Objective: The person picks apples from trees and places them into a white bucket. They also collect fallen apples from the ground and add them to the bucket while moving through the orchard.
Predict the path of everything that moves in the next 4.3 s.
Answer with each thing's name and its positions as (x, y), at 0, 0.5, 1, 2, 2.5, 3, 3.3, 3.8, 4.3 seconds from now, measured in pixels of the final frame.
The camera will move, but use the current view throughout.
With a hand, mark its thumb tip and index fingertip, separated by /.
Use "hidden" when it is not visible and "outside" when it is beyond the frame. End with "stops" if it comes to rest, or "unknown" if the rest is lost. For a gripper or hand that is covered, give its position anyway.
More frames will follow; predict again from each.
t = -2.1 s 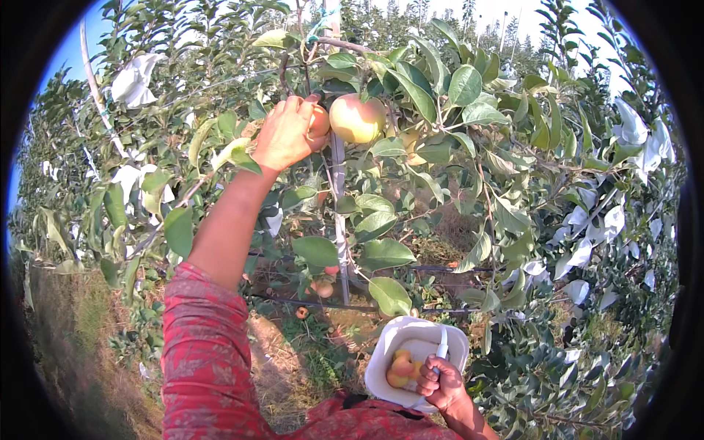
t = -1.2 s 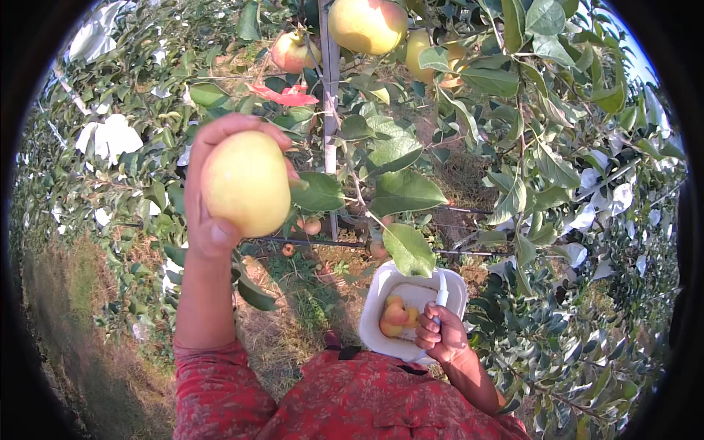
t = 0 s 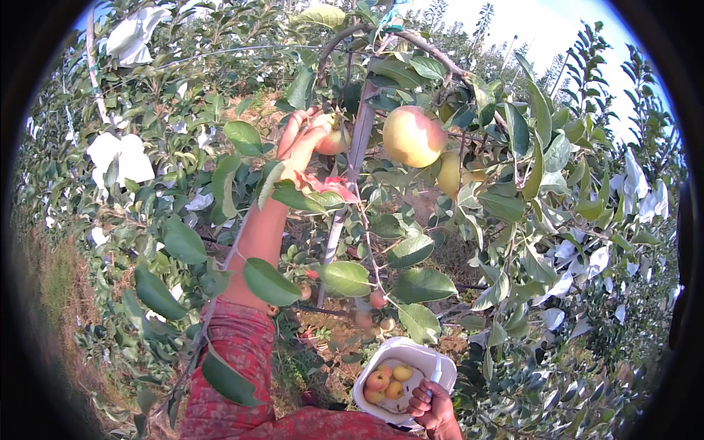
white plastic bucket: (404, 382) (408, 385) (413, 389) (393, 387) (404, 392) (408, 391) (413, 387) (418, 393) (412, 389)
red-blushed yellow apple: (331, 135) (320, 139) (314, 220) (393, 377) stops
orange-blushed yellow apple: hidden hidden hidden (307, 187) (307, 187) (310, 194) (291, 185) (290, 177) (354, 367)
left hand: (326, 129)/(316, 111) (329, 119)/(334, 107) (312, 199)/(319, 197) (342, 263)/(348, 263) (310, 175)/(313, 173) (317, 176)/(315, 174) (317, 178)/(312, 176) (308, 180)/(302, 181) (359, 362)/(362, 356)
right hand: (428, 381)/(429, 391) (429, 383)/(430, 393) (426, 385)/(428, 395) (420, 394)/(422, 404) (429, 400)/(430, 408) (429, 397)/(431, 405) (430, 394)/(432, 409) (421, 397)/(423, 405) (406, 396)/(407, 403)

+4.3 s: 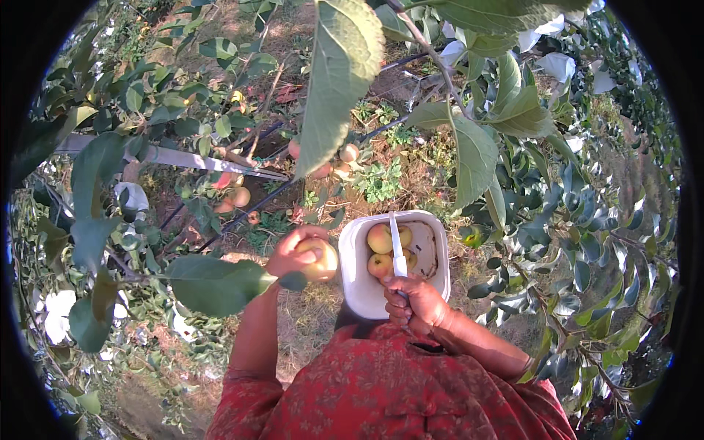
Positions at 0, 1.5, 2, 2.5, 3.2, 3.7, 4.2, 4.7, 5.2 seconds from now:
white plastic bucket: (393, 264) (405, 264) (391, 272) (389, 273) (363, 295) (356, 302) (355, 296) (355, 294) (348, 290)
orange-blushed yellow apple: (317, 260) (384, 263) stops
large yellow-pink apple: (298, 148) (306, 156) (307, 173) (362, 286) (371, 321) (361, 332) (358, 320) (362, 318) (347, 290)
sprig of green leaves: hidden hidden hidden (352, 259) (357, 300) (342, 321) hidden hidden hidden
left hand: (316, 253)/(320, 238) (302, 138)/(306, 137) (306, 154)/(310, 150) (351, 266)/(359, 247) (362, 306)/(358, 300) (345, 315)/(349, 310) (284, 323)/(255, 306) (285, 311)/(260, 301) (364, 285)/(354, 270)
right hand: (388, 280)/(396, 287) (421, 286)/(423, 288) (413, 282)/(424, 291) (403, 266)/(393, 277) (384, 293)/(378, 286) (373, 303)/(366, 298) (365, 300)/(360, 293) (368, 298)/(365, 290) (367, 277)/(364, 287)

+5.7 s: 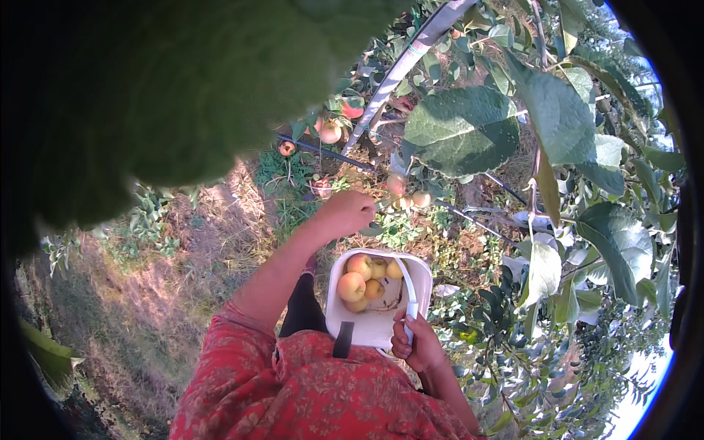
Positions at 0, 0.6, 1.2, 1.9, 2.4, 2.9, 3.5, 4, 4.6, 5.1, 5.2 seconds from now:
white plastic bucket: (378, 297) (372, 296) (376, 283) (370, 288) (369, 282) (369, 287) (371, 286) (369, 280) (388, 304) (406, 308) (407, 309)
red and yellow apple: (350, 112) (357, 115) (349, 122) (346, 172) hidden hidden hidden hidden hidden hidden hidden
pinkish-red apple: (317, 125) hidden hidden hidden hidden hidden (325, 149) (327, 168) hidden hidden hidden
left hand: (367, 213)/(366, 209) (360, 104)/(362, 101) (362, 113)/(365, 110) (354, 159)/(358, 160) (378, 276)/(379, 267) (312, 126)/(313, 121) (332, 138)/(335, 137) (333, 157)/(337, 156) (385, 284)/(385, 273) (359, 287)/(363, 274) (353, 288)/(356, 274)
right hand: (409, 317)/(399, 318) (401, 322)/(395, 324) (404, 314)/(398, 327) (398, 315)/(396, 334) (396, 308)/(391, 311) (401, 313)/(399, 317) (406, 314)/(399, 316) (403, 309)/(396, 312) (402, 321)/(401, 327) (405, 309)/(407, 313) (407, 308)/(409, 310)

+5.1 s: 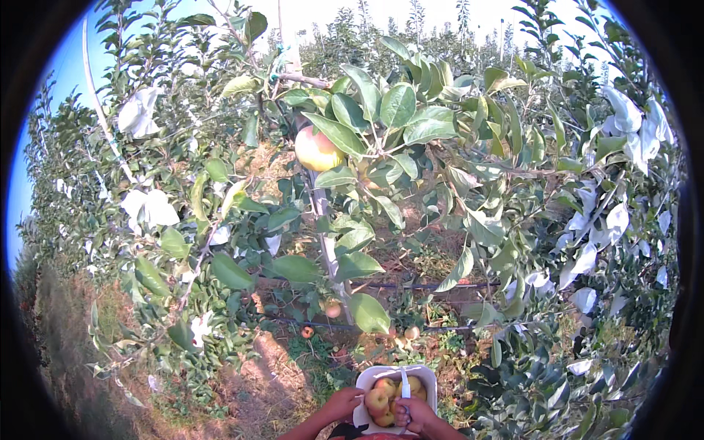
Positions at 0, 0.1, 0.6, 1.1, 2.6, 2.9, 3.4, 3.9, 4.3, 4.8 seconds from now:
white plastic bucket: (396, 399) (396, 399) (401, 403) (409, 412) outside outside outside hidden hidden hidden
left hand: (362, 399)/(365, 391) (353, 397)/(355, 389) (342, 427)/(344, 422) outside unknown
right hand: (396, 400)/(399, 402) (397, 399)/(399, 400) (406, 397)/(410, 400) (417, 399)/(418, 404) outside outside outside unknown

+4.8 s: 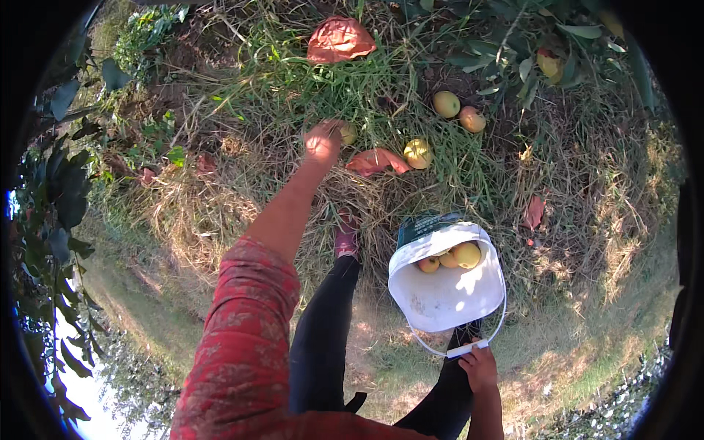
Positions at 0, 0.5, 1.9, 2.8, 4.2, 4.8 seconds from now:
bright yellow apple: (418, 153) (418, 153) (420, 154) (428, 285) hidden hidden
yellow-green apple: (445, 104) (445, 104) (445, 104) (463, 270) hidden hidden
left hand: (335, 129)/(337, 124) (344, 136)/(328, 122) (414, 159)/(414, 150) (429, 307)/(440, 296) (437, 354)/(450, 334) (490, 379)/(502, 366)
right hand: (478, 345)/(474, 342) (475, 123)/(481, 110) (499, 177)/(498, 166) (458, 286)/(465, 258) (484, 354)/(507, 330) (505, 365)/(529, 340)

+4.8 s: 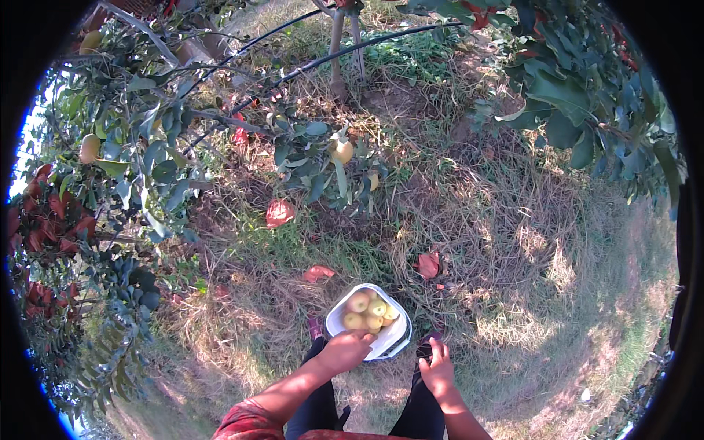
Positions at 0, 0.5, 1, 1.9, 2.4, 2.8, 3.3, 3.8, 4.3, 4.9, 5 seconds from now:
left hand: (367, 347)/(373, 339) (316, 344)/(321, 329) (170, 328)/(169, 308) unknown
right hand: (420, 361)/(434, 340) (411, 355)/(425, 331) (326, 397)/(336, 372) (252, 383)/(267, 350) (252, 369)/(274, 329) (215, 361)/(229, 319) (148, 324)/(156, 278) (307, 411)/(336, 381) (387, 410)/(407, 392) (418, 343)/(425, 345) (418, 339)/(421, 343)

